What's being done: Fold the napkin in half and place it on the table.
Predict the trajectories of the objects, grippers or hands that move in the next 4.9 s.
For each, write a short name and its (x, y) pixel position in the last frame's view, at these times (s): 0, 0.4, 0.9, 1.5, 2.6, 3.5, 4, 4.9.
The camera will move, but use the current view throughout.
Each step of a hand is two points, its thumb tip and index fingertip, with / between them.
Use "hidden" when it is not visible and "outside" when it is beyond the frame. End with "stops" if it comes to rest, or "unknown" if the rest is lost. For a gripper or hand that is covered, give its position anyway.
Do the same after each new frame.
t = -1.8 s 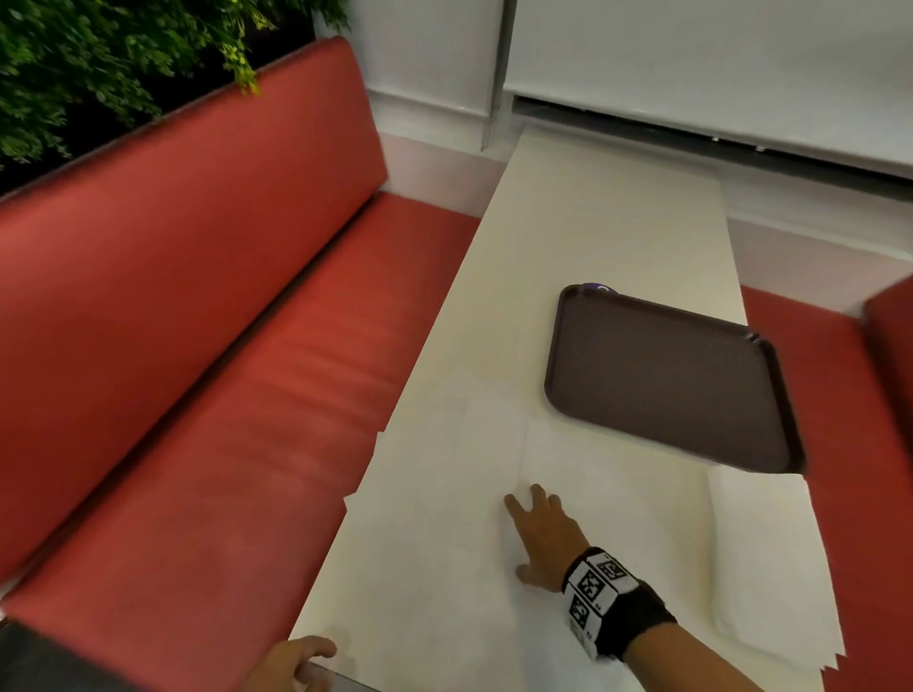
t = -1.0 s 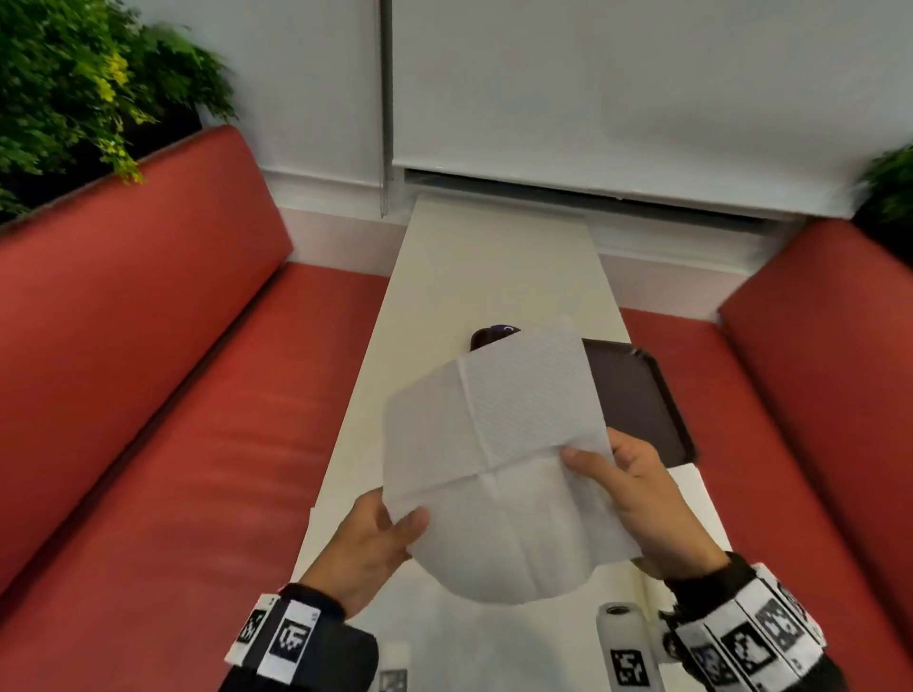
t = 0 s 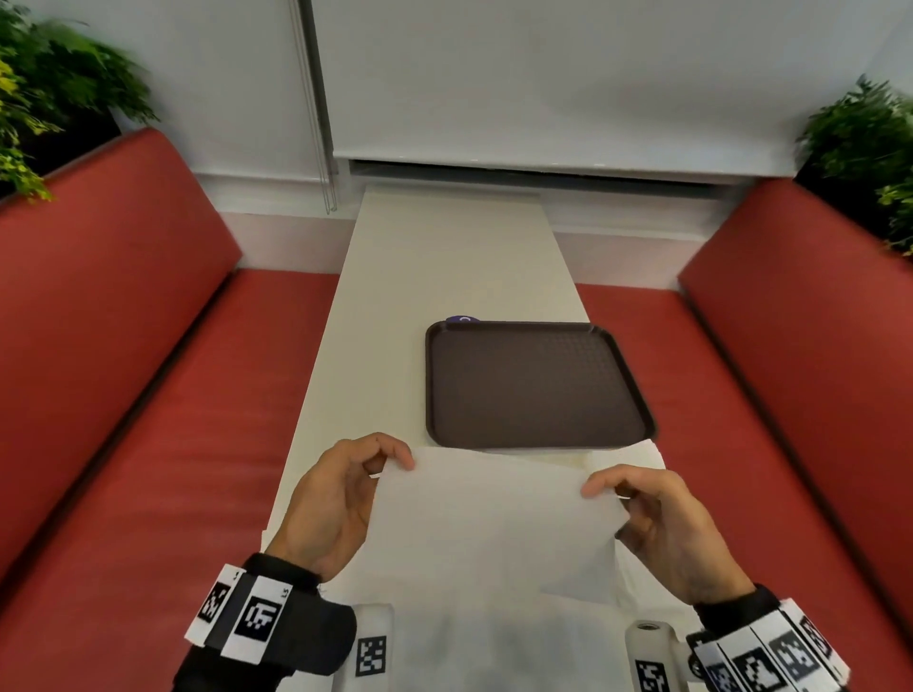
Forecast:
white paper napkin: (492, 525) (607, 512) (651, 517) (650, 507) stops
white paper napkin: hidden hidden hidden hidden (428, 516) (498, 461) (520, 468) (632, 532)
left hand: (390, 446)/(405, 468) (533, 470)/(544, 464) (622, 473)/(627, 446) (578, 503)/(579, 481) outside (434, 467)/(443, 447) (437, 437)/(452, 426) (570, 448)/(576, 443)
right hand: (609, 477)/(590, 503) (671, 559)/(673, 548) (690, 563)/(684, 546) (654, 582)/(651, 557) (455, 556)/(461, 560) (561, 446)/(545, 438) (614, 452)/(597, 427) (689, 562)/(696, 553)

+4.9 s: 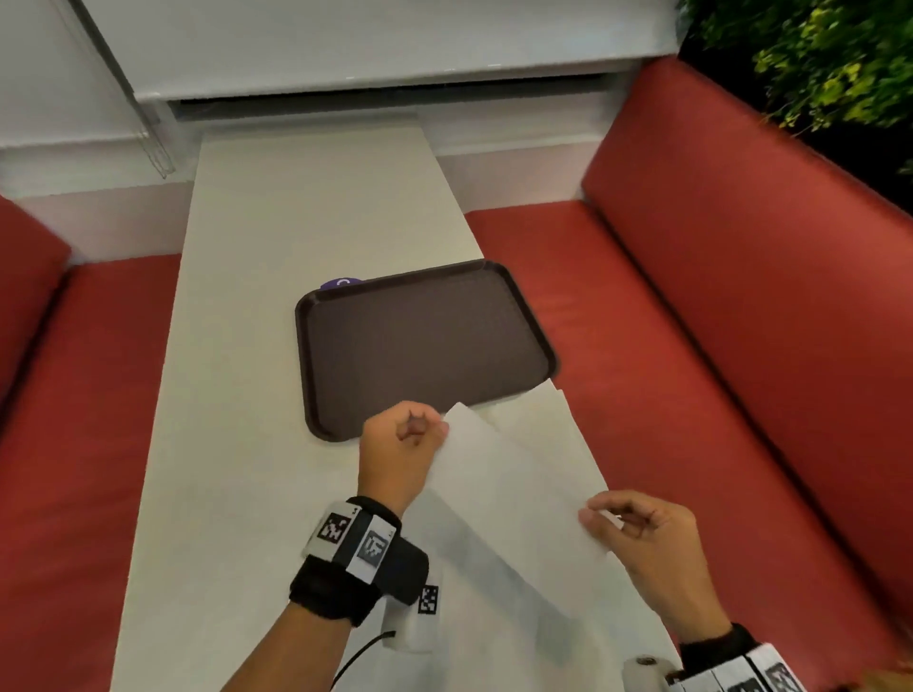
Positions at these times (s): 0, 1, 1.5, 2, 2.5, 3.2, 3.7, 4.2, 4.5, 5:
white paper napkin: (516, 507) (543, 459) stops
white paper napkin: hidden hidden (417, 525) (417, 525) (391, 510) (325, 480) (352, 518) (358, 484) (378, 513) (461, 537)
left hand: (446, 426)/(448, 421) (489, 413)/(492, 399) outside outside outside (110, 690)/(179, 605) (221, 551)/(250, 482) (239, 477)/(255, 468) (206, 469)/(228, 489) (391, 463)/(378, 435)
right hand: (581, 518)/(585, 510) (588, 503)/(589, 479) (362, 630)/(383, 527) (360, 625)/(384, 558) (333, 562)/(363, 581) (362, 455)/(327, 456) (407, 469)/(387, 442) (433, 485)/(431, 457) (478, 440)/(470, 474) (548, 535)/(543, 517)

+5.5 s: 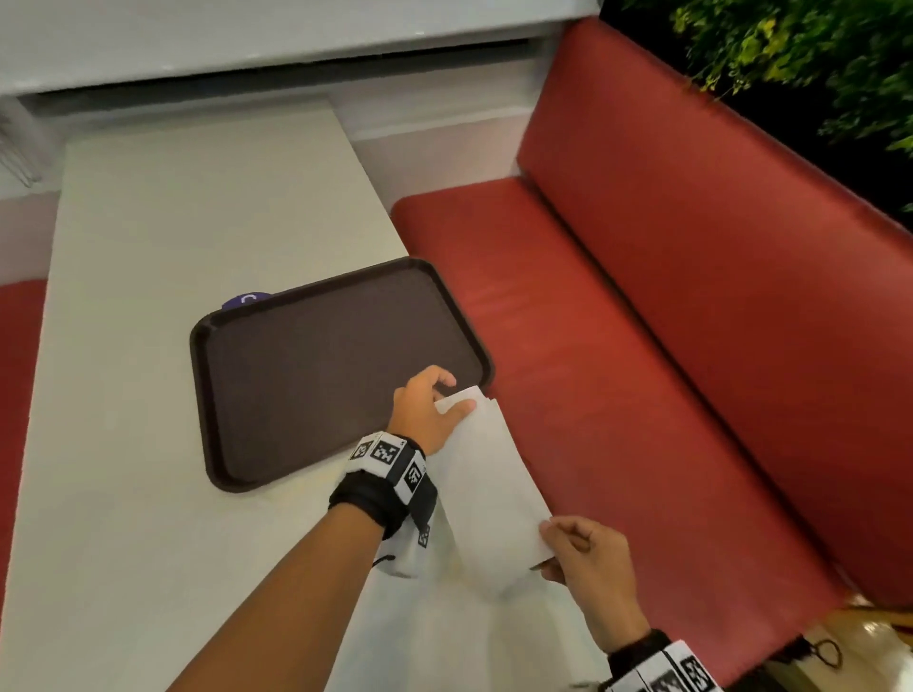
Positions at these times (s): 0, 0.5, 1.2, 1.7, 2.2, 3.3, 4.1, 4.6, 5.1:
white paper napkin: (489, 488) (463, 485) (463, 485) (463, 485) (463, 485) (463, 485) (463, 485) (463, 485) hidden
white paper napkin: hidden hidden hidden (243, 662) outside outside outside outside (472, 507)
left hand: (471, 400)/(457, 387) (442, 484)/(418, 458) outside outside outside outside outside (138, 658)/(117, 567) (425, 436)/(450, 423)
right hand: (544, 529)/(540, 533) (536, 498)/(548, 468) (406, 528)/(411, 489) outside/(269, 626) outside/(236, 656) (121, 617)/(135, 573) (238, 567)/(199, 650) (362, 609)/(386, 568) (537, 545)/(526, 524)

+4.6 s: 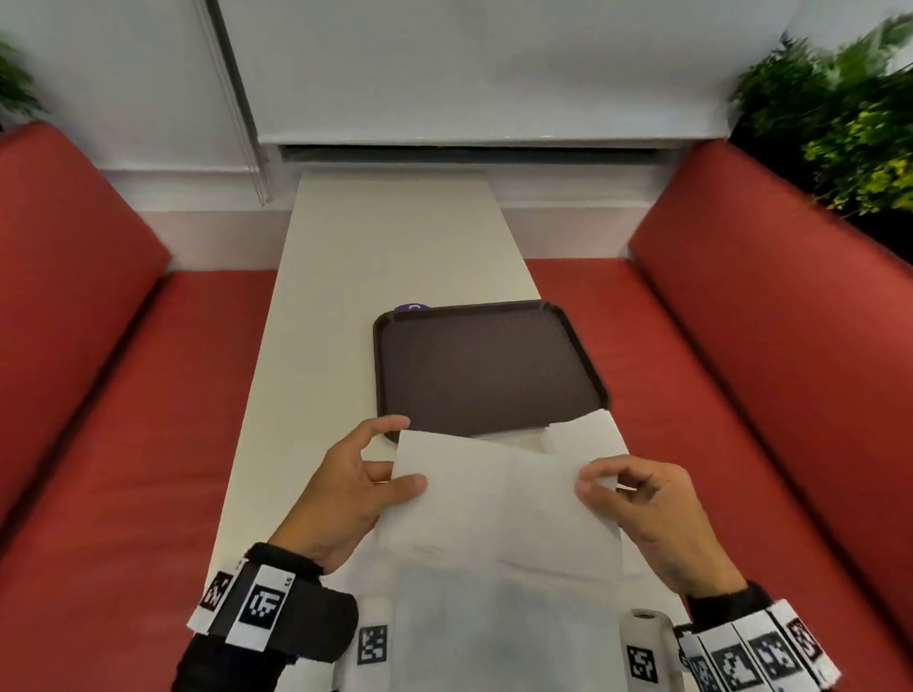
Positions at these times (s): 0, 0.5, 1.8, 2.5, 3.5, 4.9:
white paper napkin: (502, 507) (646, 456) (558, 508) (558, 508) (558, 508) hidden
white paper napkin: hidden hidden (435, 574) (394, 515) (386, 508) (603, 491)
left hand: (429, 479)/(416, 424) (566, 431)/(586, 427) outside (288, 636)/(290, 557) (349, 504)/(374, 474) (576, 447)/(564, 456)
right hand: (579, 486)/(577, 481) (659, 540)/(652, 518) (432, 611)/(450, 552) (412, 440)/(403, 443) (422, 482)/(408, 467) (636, 501)/(635, 480)

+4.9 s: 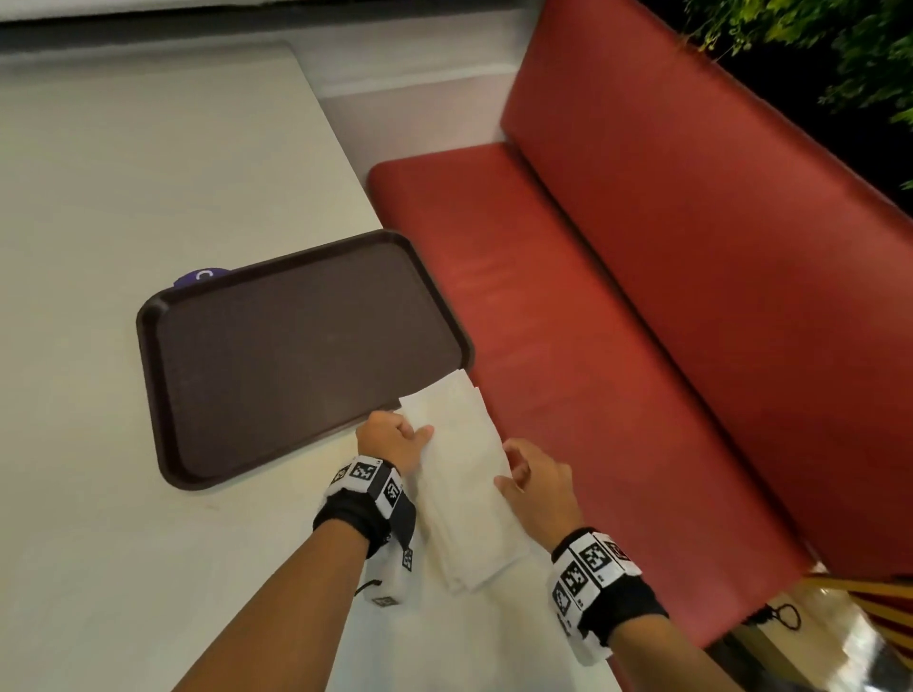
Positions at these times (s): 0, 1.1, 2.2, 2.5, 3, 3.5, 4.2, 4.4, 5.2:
white paper napkin: (462, 478) (447, 500) hidden hidden hidden hidden hidden hidden hidden
white paper napkin: hidden (334, 647) outside outside outside (253, 658) (465, 478) stops
left hand: (429, 427)/(412, 446) outside outside/(172, 598) outside/(131, 565) outside/(53, 595) (71, 624)/(81, 629) (411, 410)/(437, 392) (432, 419)/(450, 395) outside
right hand: (500, 479)/(497, 452) outside/(385, 641) outside/(281, 663) outside/(326, 482) (324, 586)/(312, 507) (422, 527)/(404, 581) (505, 536)/(506, 496) (498, 530)/(502, 489) (319, 661)/(359, 561)

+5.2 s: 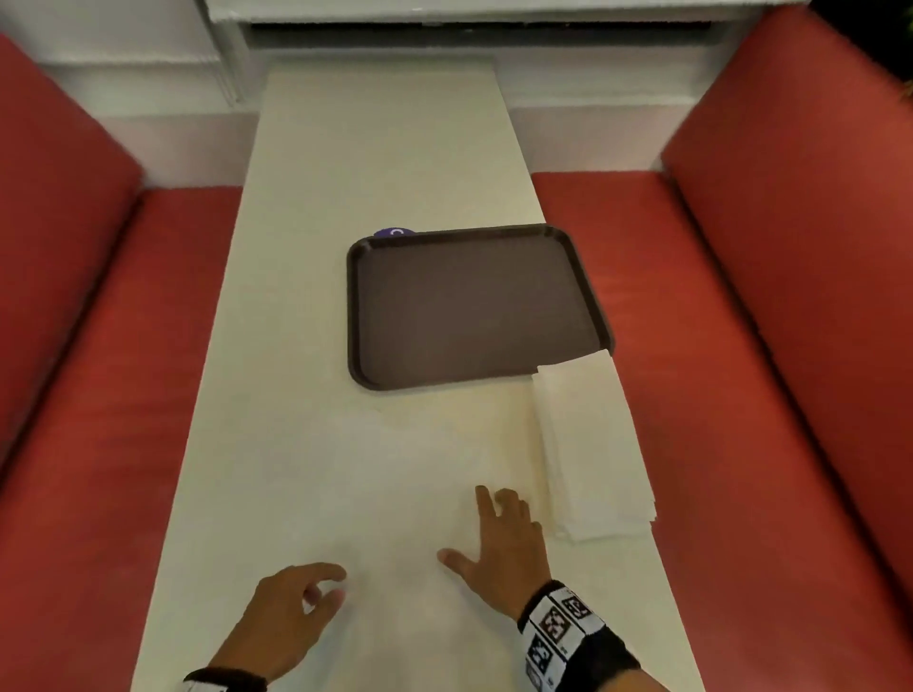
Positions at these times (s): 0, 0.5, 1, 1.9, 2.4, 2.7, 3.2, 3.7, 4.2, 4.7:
white paper napkin: (449, 549) (449, 549) (449, 549) (434, 530) (424, 383) (437, 428) (431, 411) (449, 406) (540, 461) (561, 465)
left hand: (342, 608)/(350, 594) outside outside/(215, 685) (229, 683)/(226, 667) (299, 527)/(352, 476) (314, 444)/(325, 402) (291, 404)/(315, 383) (254, 397)/(279, 400) (477, 402)/(497, 396) (559, 394)/(562, 374)
right hand: (441, 548)/(480, 486) (429, 550)/(443, 525) (395, 581)/(411, 543) (403, 477)/(414, 476) (448, 358)/(434, 332) (490, 410)/(462, 387) (490, 426)/(472, 377) (558, 384)/(531, 432) (599, 515)/(606, 505) (616, 493)/(618, 471)

